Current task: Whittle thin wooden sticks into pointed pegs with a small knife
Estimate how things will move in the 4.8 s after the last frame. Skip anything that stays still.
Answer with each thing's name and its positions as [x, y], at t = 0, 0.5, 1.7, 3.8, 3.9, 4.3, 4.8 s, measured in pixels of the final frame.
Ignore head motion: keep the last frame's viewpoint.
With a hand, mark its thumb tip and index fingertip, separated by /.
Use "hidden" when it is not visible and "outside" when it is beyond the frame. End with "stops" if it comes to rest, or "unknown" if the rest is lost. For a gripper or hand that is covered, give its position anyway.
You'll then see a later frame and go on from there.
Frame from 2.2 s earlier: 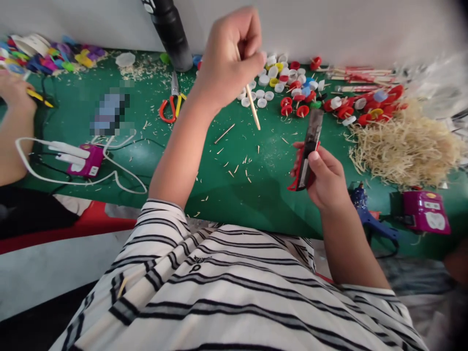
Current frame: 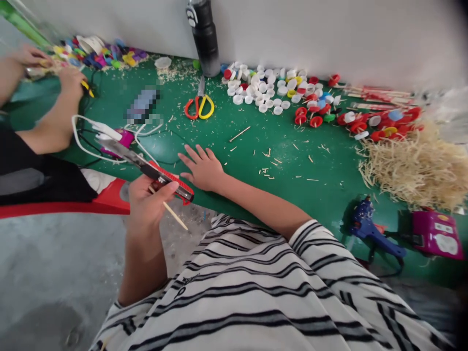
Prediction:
red and black utility knife: [152, 171] [185, 177] [201, 173] [223, 176] [222, 176] [223, 176] [226, 173]
thin wooden stick: [172, 212] [192, 209] [206, 209] [222, 206] [222, 206] [222, 206] [227, 203]
left hand: [180, 185]/[171, 180] [201, 185]/[196, 179] [218, 186]/[213, 179] [234, 188]/[229, 182] [234, 188]/[229, 182] [234, 189]/[229, 184] [236, 186]/[231, 183]
right hand: [185, 177]/[185, 156] [248, 175]/[251, 155] [328, 175]/[323, 159] [415, 136]/[403, 159] [402, 138]/[391, 160] [367, 148]/[360, 161] [243, 162]/[240, 145]

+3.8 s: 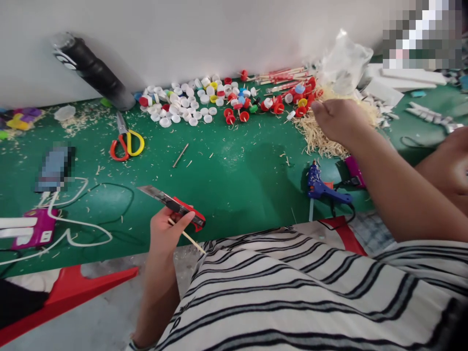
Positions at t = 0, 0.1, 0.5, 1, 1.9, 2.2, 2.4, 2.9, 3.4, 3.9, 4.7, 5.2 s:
red and black utility knife: [176, 206] [177, 206] [178, 205] [181, 201] [185, 193] [187, 187] [194, 184] [219, 168] [226, 164] [220, 163] [221, 162] [212, 153]
thin wooden stick: [188, 237] [189, 236] [190, 236] [194, 230] [194, 227] [196, 222] [200, 216] [222, 190] [222, 188] [218, 189] [219, 187] [214, 181]
left hand: [193, 213]/[187, 207] [193, 213]/[188, 207] [194, 213]/[189, 209] [195, 209]/[191, 206] [199, 201]/[195, 202] [202, 195]/[197, 196] [208, 192]/[202, 192] [226, 177]/[223, 176] [228, 177]/[224, 176] [224, 177]/[219, 176] [225, 175]/[221, 175] [216, 169]/[212, 169]
right hand: [313, 104]/[317, 123] [306, 108]/[310, 127] [288, 125]/[290, 136] [195, 180]/[185, 164] [291, 143]/[294, 131] [273, 149]/[269, 137] [283, 159]/[275, 148] [315, 188]/[325, 163] [315, 190]/[319, 168] [315, 192]/[330, 162] [316, 184]/[328, 152] [206, 156]/[201, 153]

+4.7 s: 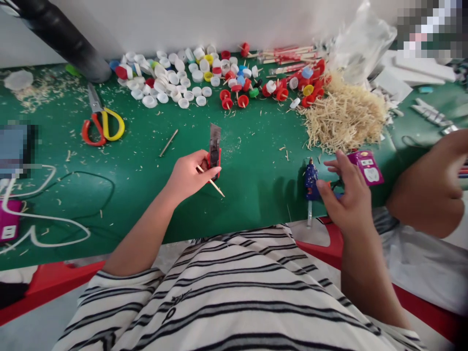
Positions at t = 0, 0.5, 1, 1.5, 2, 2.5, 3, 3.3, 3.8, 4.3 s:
red and black utility knife: [215, 153] [205, 142] [210, 119] [195, 122] [196, 141] [193, 139] [193, 139] [193, 139] [193, 143] [193, 145]
thin wooden stick: [212, 181] [206, 174] [181, 151] [172, 142] [168, 139] [163, 141] [164, 141] [165, 142] [167, 146] [168, 150]
left hand: [219, 169]/[215, 167] [210, 161]/[204, 160] [180, 133]/[167, 126] [154, 126]/[166, 136] [149, 122]/[161, 139] [146, 121]/[158, 140] [144, 121]/[156, 139] [146, 121]/[157, 140] [152, 124]/[153, 146] [157, 127]/[156, 147]
right hand: [316, 183]/[335, 149] [197, 147]/[192, 142] [205, 90]/[200, 105] [185, 114]/[195, 127] [191, 146]/[201, 148] [190, 145]/[200, 146] [192, 145]/[200, 146] [191, 145]/[198, 147] [189, 149]/[196, 148] [188, 150]/[195, 149]

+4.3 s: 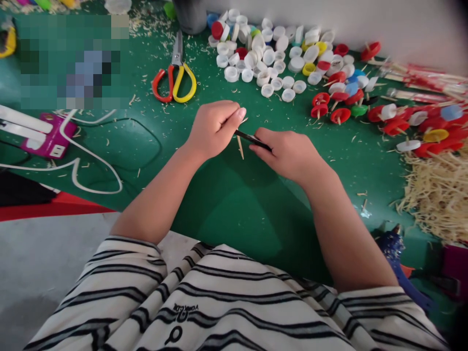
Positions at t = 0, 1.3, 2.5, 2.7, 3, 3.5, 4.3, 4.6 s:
red and black utility knife: [261, 144] [260, 146] [258, 148] [260, 149] [262, 150] [268, 156] [262, 147] [263, 151]
right hand: [254, 148]/[259, 149] [256, 150]/[260, 152] [255, 150]/[259, 153] [257, 153]/[261, 156] [259, 155]/[262, 159] [262, 158]/[267, 163] [257, 151]/[261, 153] [258, 155]/[262, 157]

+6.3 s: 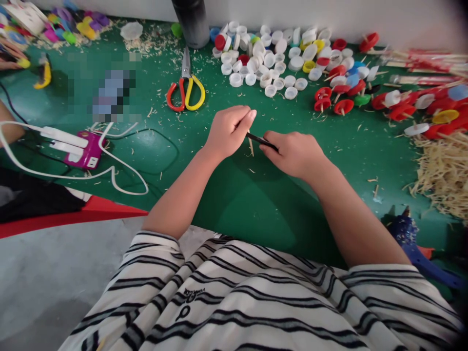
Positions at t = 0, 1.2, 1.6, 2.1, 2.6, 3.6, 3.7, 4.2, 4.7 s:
red and black utility knife: [268, 145] [261, 146] [264, 156] [269, 146] [266, 143] [265, 146] stops
right hand: [264, 147]/[267, 148] [260, 147]/[258, 146] [265, 159]/[264, 156] [267, 150]/[267, 149] [265, 145]/[264, 145] [264, 149]/[265, 148] [264, 149]/[264, 148] [267, 154]/[268, 156] [265, 152]/[266, 152]

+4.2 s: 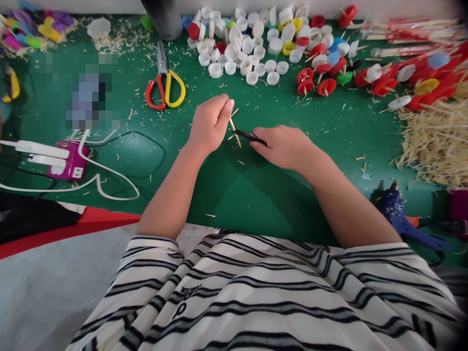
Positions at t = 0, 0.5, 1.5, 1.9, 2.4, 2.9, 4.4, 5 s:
red and black utility knife: [257, 139] [254, 139] [253, 146] [255, 147] [252, 147] [252, 148] [253, 151] [253, 146]

